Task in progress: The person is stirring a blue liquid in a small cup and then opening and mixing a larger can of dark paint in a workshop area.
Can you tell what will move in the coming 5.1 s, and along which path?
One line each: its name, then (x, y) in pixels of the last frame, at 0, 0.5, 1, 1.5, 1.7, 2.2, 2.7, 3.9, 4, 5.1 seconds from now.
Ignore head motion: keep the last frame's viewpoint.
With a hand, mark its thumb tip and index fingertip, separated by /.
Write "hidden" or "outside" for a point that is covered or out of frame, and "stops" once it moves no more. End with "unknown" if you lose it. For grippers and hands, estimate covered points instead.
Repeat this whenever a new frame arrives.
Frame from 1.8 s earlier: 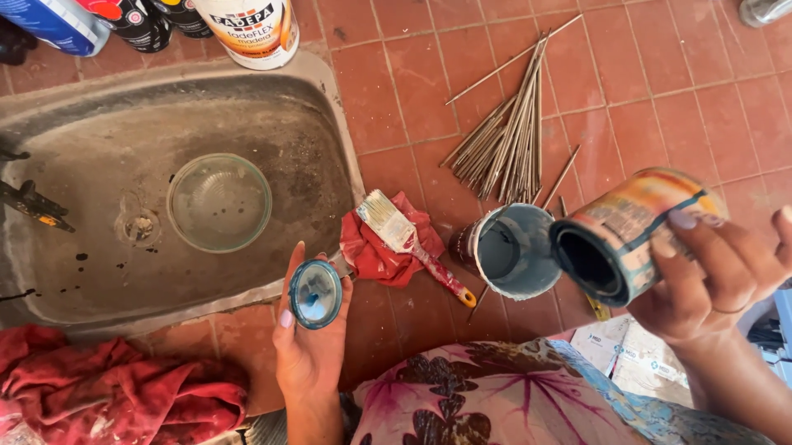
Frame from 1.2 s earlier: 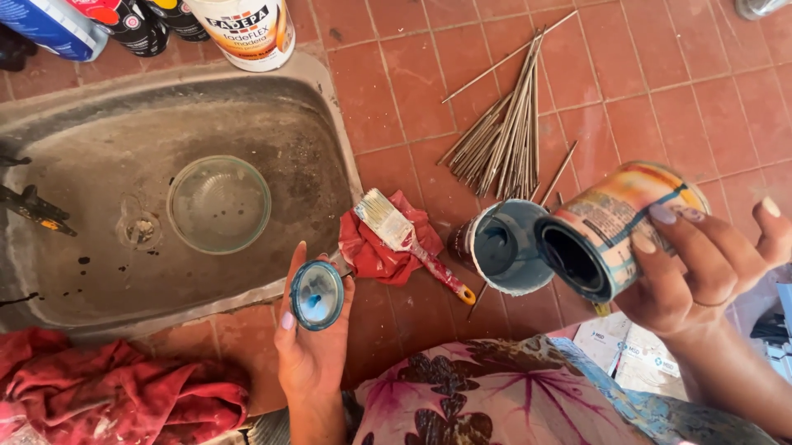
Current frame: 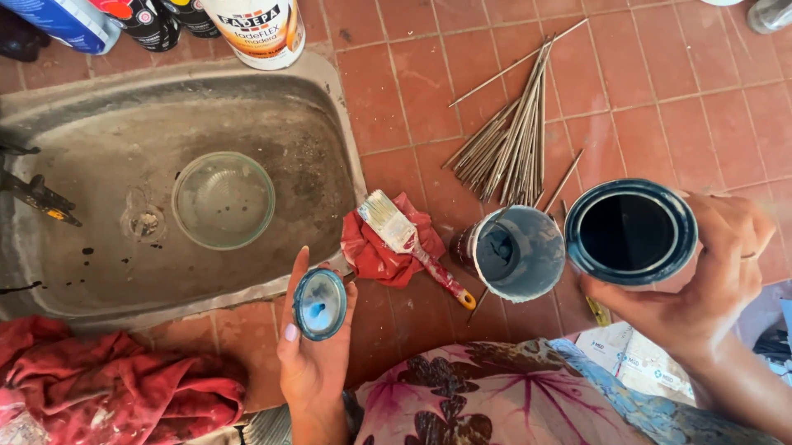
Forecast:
small Fadepa paint can: (630, 232) (652, 241) (487, 390) (372, 336) (374, 335) (372, 357) (372, 357) (377, 336) stops
round paint can lid: (319, 304) (321, 322) (277, 429) (320, 399) (309, 384) (300, 377) (377, 341) (378, 326) stops
left hand: (291, 323)/(306, 253) (291, 351)/(304, 266) outside/(214, 379) (354, 404)/(263, 379) (347, 392)/(253, 360) (344, 385)/(257, 349) (395, 367)/(368, 303) (363, 342)/(327, 292) (363, 343)/(327, 292) (364, 321)/(356, 302)
right hand: (579, 285)/(686, 204) (625, 274)/(685, 193) (532, 312)/(479, 281) (374, 349)/(398, 294) (377, 351)/(395, 293) (408, 386)/(448, 298) (421, 377)/(465, 307) (383, 327)/(374, 292) (385, 326)/(376, 293) (377, 300)/(374, 290)

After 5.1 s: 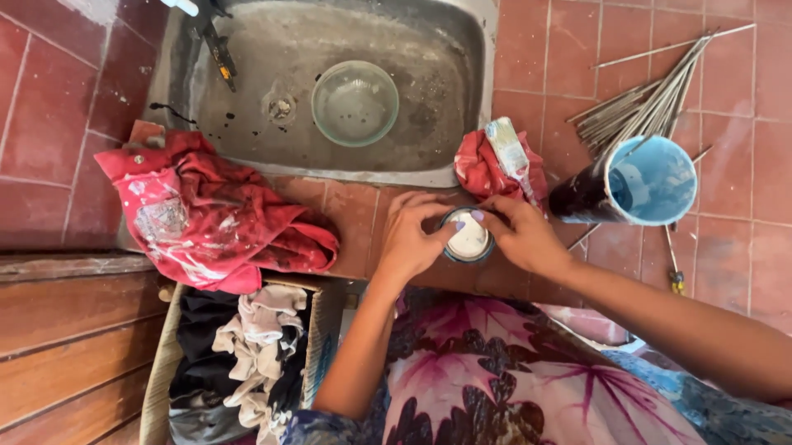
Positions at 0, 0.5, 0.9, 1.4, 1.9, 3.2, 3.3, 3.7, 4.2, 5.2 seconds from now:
dark cup with blue inside: (631, 184) (631, 184) (631, 184) (631, 184) (631, 184) (631, 184) (631, 184) (631, 184) (631, 184) (603, 196)
thin stirring stick: (635, 148) (635, 148) (635, 148) (635, 148) (635, 148) hidden hidden hidden hidden (618, 202)
left hand: (456, 227)/(453, 210) (457, 229)/(446, 205) (446, 222)/(436, 204) (455, 224)/(448, 212) (431, 206)/(430, 209) (387, 206)/(379, 189) (386, 205)/(380, 188) (390, 202)/(381, 183) (420, 228)/(404, 191) (614, 239)/(577, 170)
right hand: (472, 214)/(469, 208) (457, 282)/(488, 205) (473, 236)/(480, 207) (468, 239)/(473, 209) (458, 272)/(481, 193) unknown

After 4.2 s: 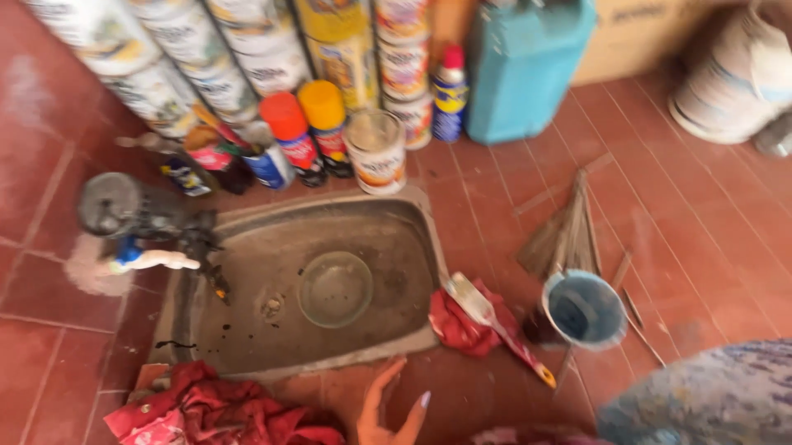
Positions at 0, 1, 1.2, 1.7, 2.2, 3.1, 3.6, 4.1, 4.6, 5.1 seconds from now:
thin stirring stick: hidden (583, 324) (584, 311) (575, 314) (572, 313) (569, 311) (572, 313) (572, 316) (592, 306) (604, 328)
left hand: (425, 395)/(401, 363) (599, 352)/(540, 298) (598, 355)/(541, 302) (595, 359)/(544, 305) (585, 358)/(542, 303) stops
right hand: (600, 99)/(595, 87) (605, 327)/(597, 325) (606, 310)/(602, 311) (596, 308)/(600, 312) (589, 309)/(592, 316) (591, 314)/(594, 317) (590, 315)/(592, 317) (591, 314)/(589, 318) (618, 297)/(608, 304) (634, 304)/(623, 318)

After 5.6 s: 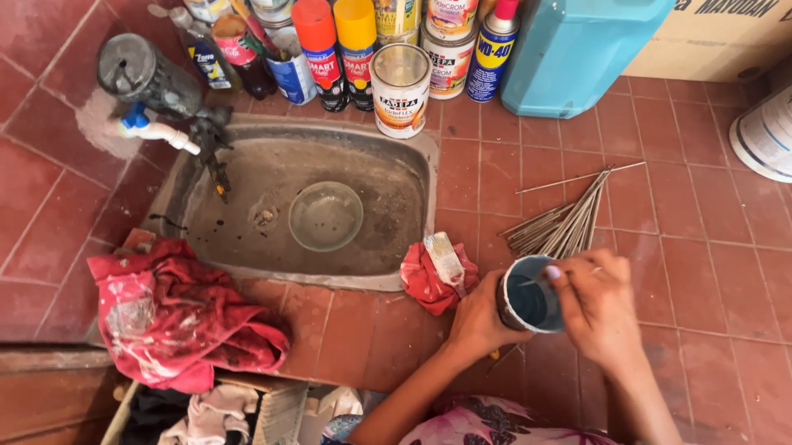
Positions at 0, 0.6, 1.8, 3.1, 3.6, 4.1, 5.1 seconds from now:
dark cup with blue inside: (531, 295) (527, 294) (532, 296) (400, 344) (405, 337) (407, 338) (411, 336)
thin stirring stick: (532, 279) (541, 302) (563, 302) (386, 348) (384, 340) (384, 343) (390, 337)
left hand: (531, 336)/(509, 275) (545, 342)/(508, 283) (548, 338)/(509, 281) (418, 384)/(382, 319) (418, 378)/(360, 303) (414, 378)/(368, 303) (415, 378)/(373, 302)
right hand: (554, 278)/(551, 284) (546, 293)/(551, 304) (564, 284)/(567, 288) (390, 343)/(397, 345) (395, 335)/(401, 335) (387, 340)/(395, 339) (400, 328)/(408, 326)

